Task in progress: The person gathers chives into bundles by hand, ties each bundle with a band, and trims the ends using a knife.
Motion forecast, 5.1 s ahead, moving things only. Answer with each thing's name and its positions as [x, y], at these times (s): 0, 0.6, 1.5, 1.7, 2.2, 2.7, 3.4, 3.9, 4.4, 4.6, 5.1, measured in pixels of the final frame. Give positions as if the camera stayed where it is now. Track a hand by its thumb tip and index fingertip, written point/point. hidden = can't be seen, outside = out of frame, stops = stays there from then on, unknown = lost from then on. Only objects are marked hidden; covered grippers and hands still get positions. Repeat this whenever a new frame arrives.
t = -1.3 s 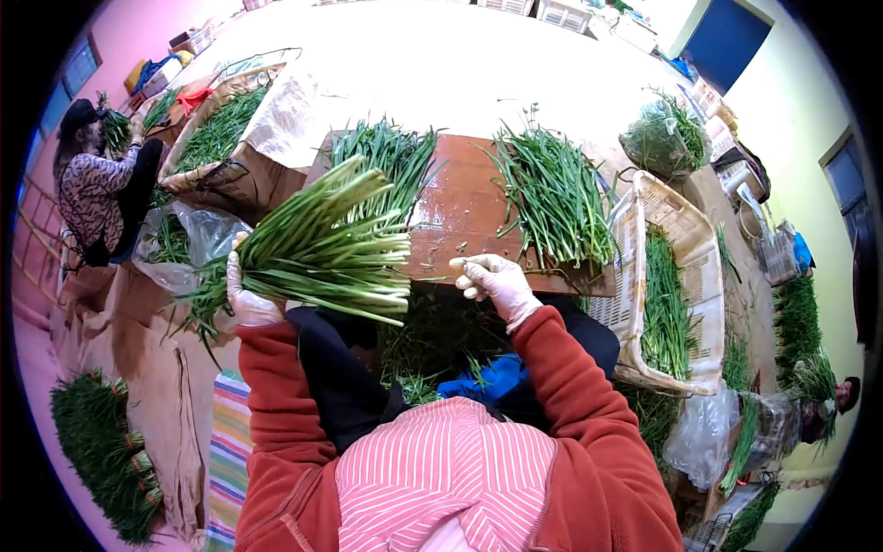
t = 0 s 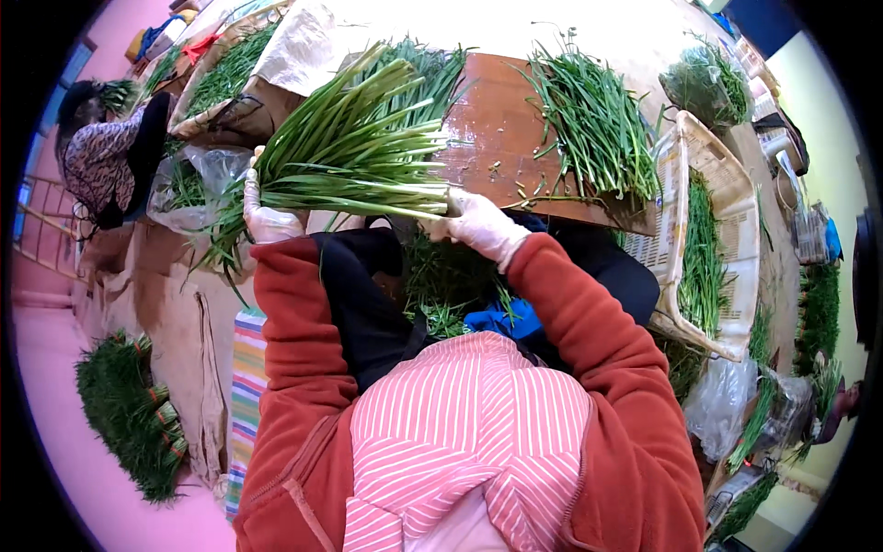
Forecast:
bunch of green chives: [331, 159] [338, 170] [332, 180] [337, 178] [359, 181] [390, 200] [386, 206] [352, 195] [381, 193] [377, 195] [381, 182]
left hand: [251, 171]/[258, 150] [256, 171]/[264, 148] [259, 182]/[264, 163] [264, 178]/[270, 159] [285, 168]/[293, 149] [314, 172]/[322, 153] [302, 177]/[316, 157] [283, 183]/[294, 166] [302, 174]/[314, 153] [302, 175]/[312, 155] [311, 164]/[321, 142]
right hand: [433, 220]/[426, 201] [480, 192]/[490, 168] [462, 208]/[470, 202] [463, 153]/[471, 133] [485, 165]/[491, 152] [512, 166]/[503, 163] [497, 171]/[489, 166] [537, 230]/[538, 223] [469, 206]/[465, 199] [496, 201]/[491, 195] [447, 230]/[461, 213]

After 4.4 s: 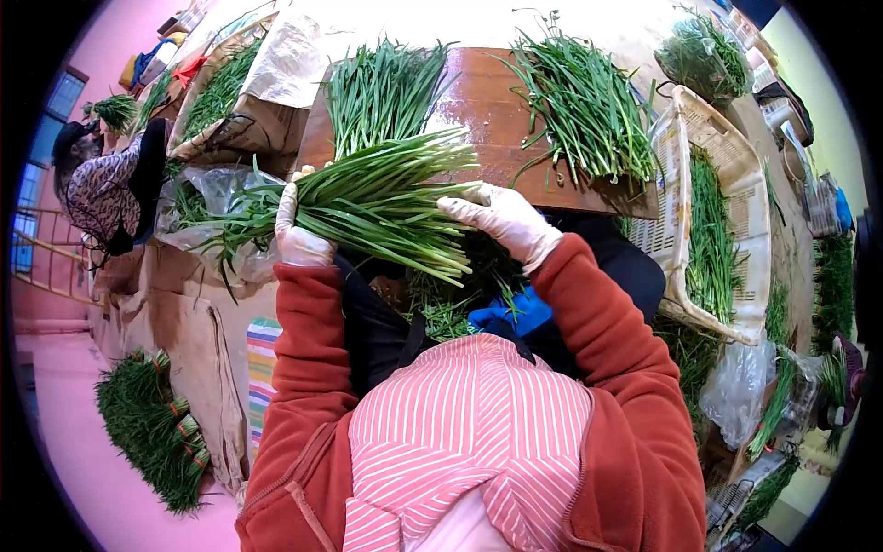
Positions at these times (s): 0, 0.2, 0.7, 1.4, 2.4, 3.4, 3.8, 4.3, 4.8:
bunch of green chives: [366, 200] [363, 202] [362, 190] [311, 198] [329, 197] [407, 136] [380, 120] [314, 218] [315, 222]
left hand: [288, 190]/[297, 168] [287, 191]/[295, 171] [292, 180]/[299, 159] [234, 215]/[241, 190] [238, 207]/[248, 180] [396, 109]/[430, 97] [390, 187]/[387, 131] [275, 209]/[276, 188] [287, 210]/[287, 186]
right hand: [449, 206]/[448, 199] [480, 198]/[475, 192] [429, 232]/[445, 213] [536, 230]/[539, 218] [484, 215]/[486, 209] [398, 229]/[399, 176] [423, 181]/[418, 138] [506, 214]/[514, 184] [466, 189]/[470, 194]

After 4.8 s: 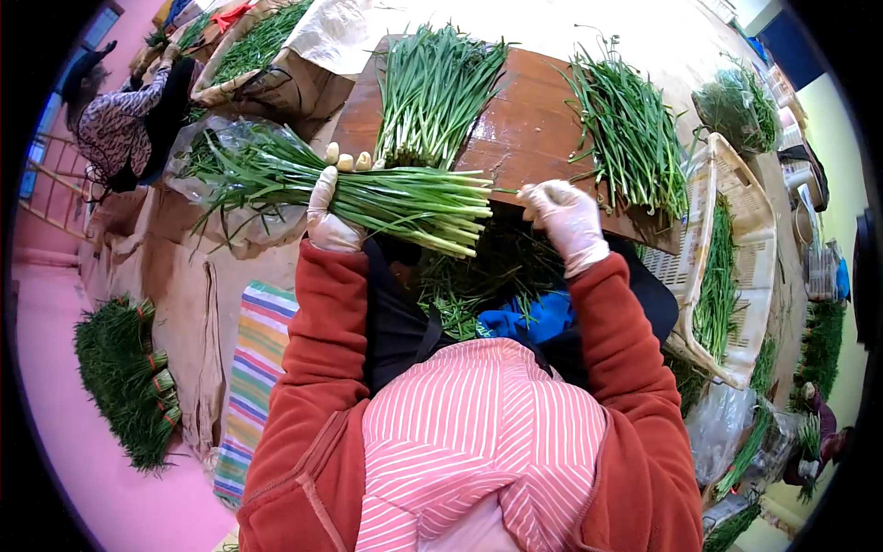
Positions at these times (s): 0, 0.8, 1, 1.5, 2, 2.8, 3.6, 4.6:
bunch of green chives: [356, 192] [512, 108] [546, 114] [536, 160] [535, 160] [522, 154] [536, 174] [548, 95]
left hand: [328, 172]/[333, 147] [538, 127]/[543, 120] [540, 105]/[517, 92] [519, 211]/[531, 240] [533, 235]/[545, 233] [517, 214]/[532, 218] [530, 264]/[539, 257] [425, 117]/[386, 88]
right hand: [520, 190]/[520, 196] [492, 254]/[479, 235] [515, 218]/[503, 210] [523, 224]/[505, 227] [506, 266]/[503, 292] [501, 216]/[510, 214] [521, 200]/[514, 193] [541, 62]/[533, 66]

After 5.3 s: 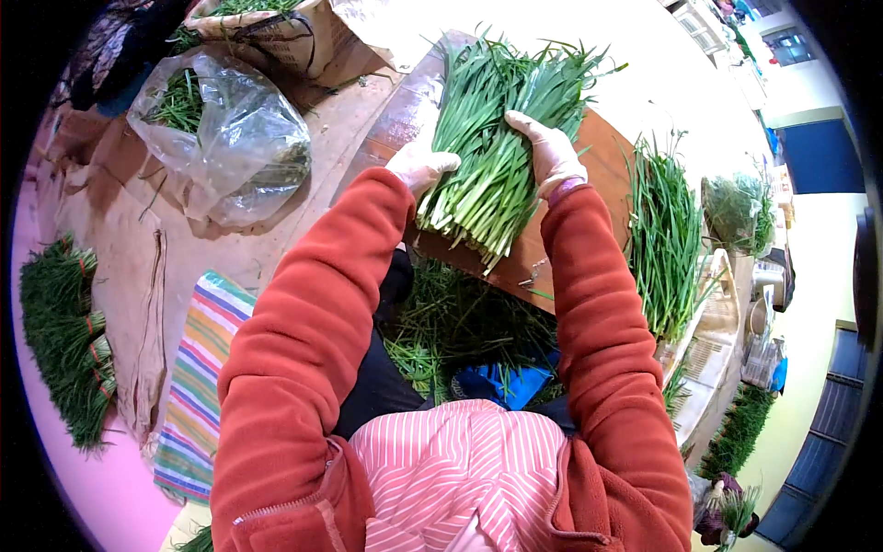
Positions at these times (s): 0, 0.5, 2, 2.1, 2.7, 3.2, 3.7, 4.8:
bunch of green chives: [524, 145] [546, 148] [598, 224] [598, 219] [625, 254] [639, 223] [522, 131] hidden
large bundle of green chives: [466, 124] [476, 120] [474, 129] [474, 129] [474, 129] [474, 129] [474, 129] [490, 147]
left hand: [459, 163]/[437, 114] [491, 147]/[445, 112] [573, 273]/[573, 278] [572, 276]/[574, 279] [593, 342]/[592, 332] [536, 241]/[521, 219] [476, 141]/[419, 104] [502, 181]/[449, 105]
right hand: [511, 111]/[504, 120] [556, 104]/[543, 106] [582, 281]/[583, 265] [587, 271]/[594, 256] [629, 311]/[619, 268] [627, 206]/[618, 205] [517, 103]/[508, 105] [525, 111]/[557, 95]

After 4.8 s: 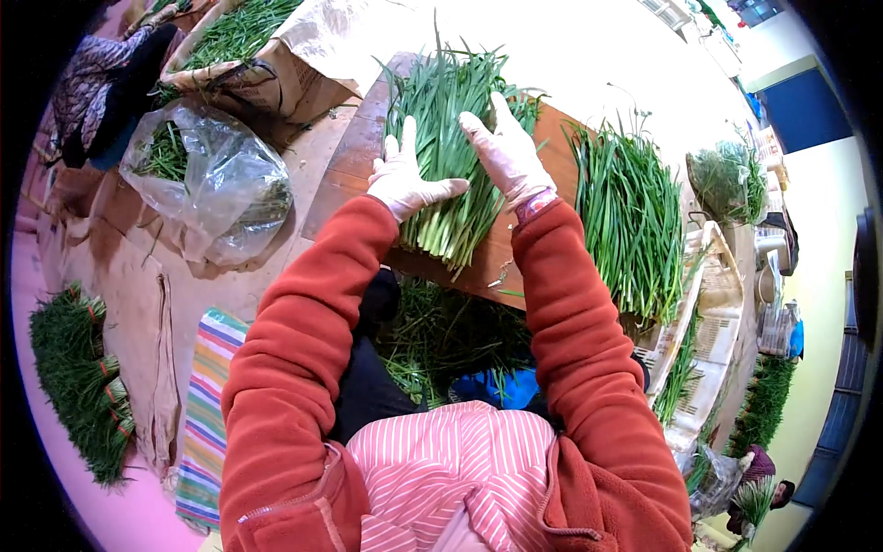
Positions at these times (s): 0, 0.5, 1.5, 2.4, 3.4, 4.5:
large bundle of green chives: [448, 159] [447, 152] [460, 158] [466, 286] [496, 134] [486, 179]
left hand: [456, 189]/[399, 126] [436, 172]/[396, 120] [450, 134]/[459, 155] [466, 319]/[486, 319] [477, 205]/[483, 182] [514, 193]/[447, 140]
right hand: [462, 119]/[498, 97] [446, 158]/[456, 122] [479, 155]/[476, 151] [481, 347]/[475, 298] [497, 246]/[498, 198] [517, 171]/[524, 164]

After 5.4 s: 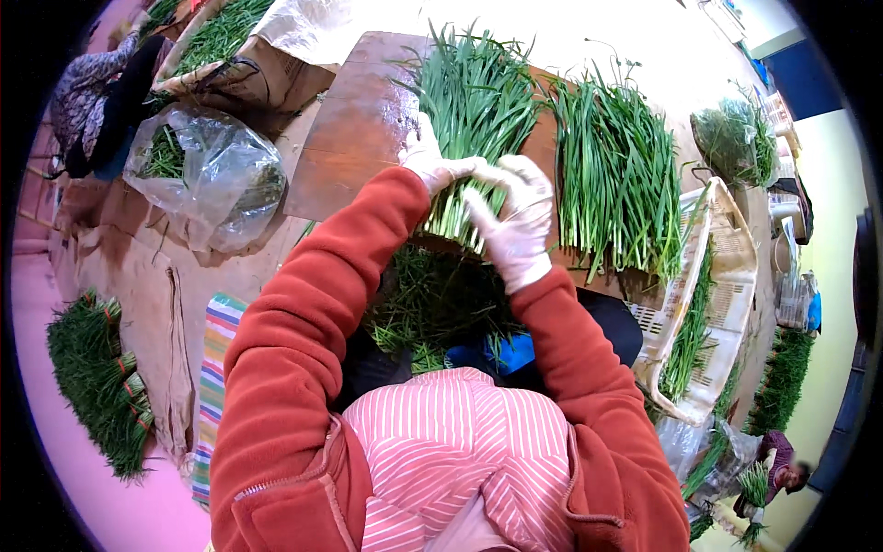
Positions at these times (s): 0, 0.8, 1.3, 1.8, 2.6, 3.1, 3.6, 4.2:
large bundle of green chives: [469, 131] [477, 114] [469, 131] stops
bundle of red ties: hidden hidden hidden hidden [297, 315] [335, 312] [292, 306] [290, 304]
left hand: [478, 168]/[411, 119] [483, 168]/[414, 114] [478, 165]/[409, 116] [478, 148]/[404, 109] [279, 337]/[288, 345] [325, 322]/[317, 323] [301, 360]/[290, 342] [295, 371]/[281, 340]
right hand: [472, 194]/[495, 174] [433, 233]/[447, 231] [496, 200]/[497, 200] [514, 212]/[514, 187] [520, 336]/[513, 322] [528, 341]/[525, 331] [448, 278]/[436, 239] [277, 333]/[225, 262]

